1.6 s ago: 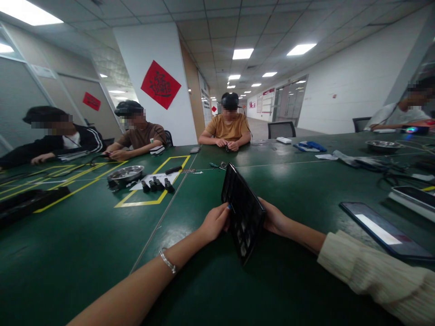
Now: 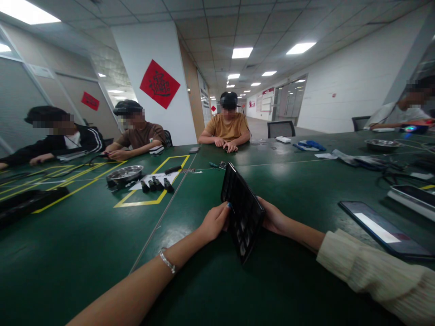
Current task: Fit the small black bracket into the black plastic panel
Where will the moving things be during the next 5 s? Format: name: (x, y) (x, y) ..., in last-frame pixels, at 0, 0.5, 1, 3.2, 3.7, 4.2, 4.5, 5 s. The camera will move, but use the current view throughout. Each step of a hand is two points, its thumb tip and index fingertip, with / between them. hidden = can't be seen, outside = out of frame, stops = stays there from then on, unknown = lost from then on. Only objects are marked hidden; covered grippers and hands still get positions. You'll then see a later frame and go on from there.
black plastic panel with bracket: (243, 212) (243, 212) (243, 212) (238, 235) (240, 241) (238, 239) (239, 237) (240, 235)
left hand: (230, 206)/(231, 218) (231, 206)/(231, 219) (231, 206)/(231, 219) (218, 208)/(218, 208) (200, 193)/(204, 194) (202, 194)/(207, 197) stops
right hand: (254, 199)/(244, 202) (254, 199)/(244, 203) (254, 199)/(244, 202) (249, 218)/(250, 195) (236, 227)/(239, 200) (240, 227)/(238, 208) unknown

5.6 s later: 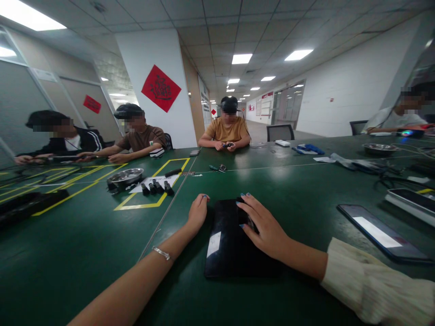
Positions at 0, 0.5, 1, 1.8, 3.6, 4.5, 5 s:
black plastic panel with bracket: (240, 237) (240, 237) (239, 236) (237, 227) (340, 187) stops
right hand: (246, 225)/(237, 205) (249, 227)/(238, 203) (229, 292)/(212, 255) (209, 271)/(203, 247) (310, 189)/(314, 185) stops

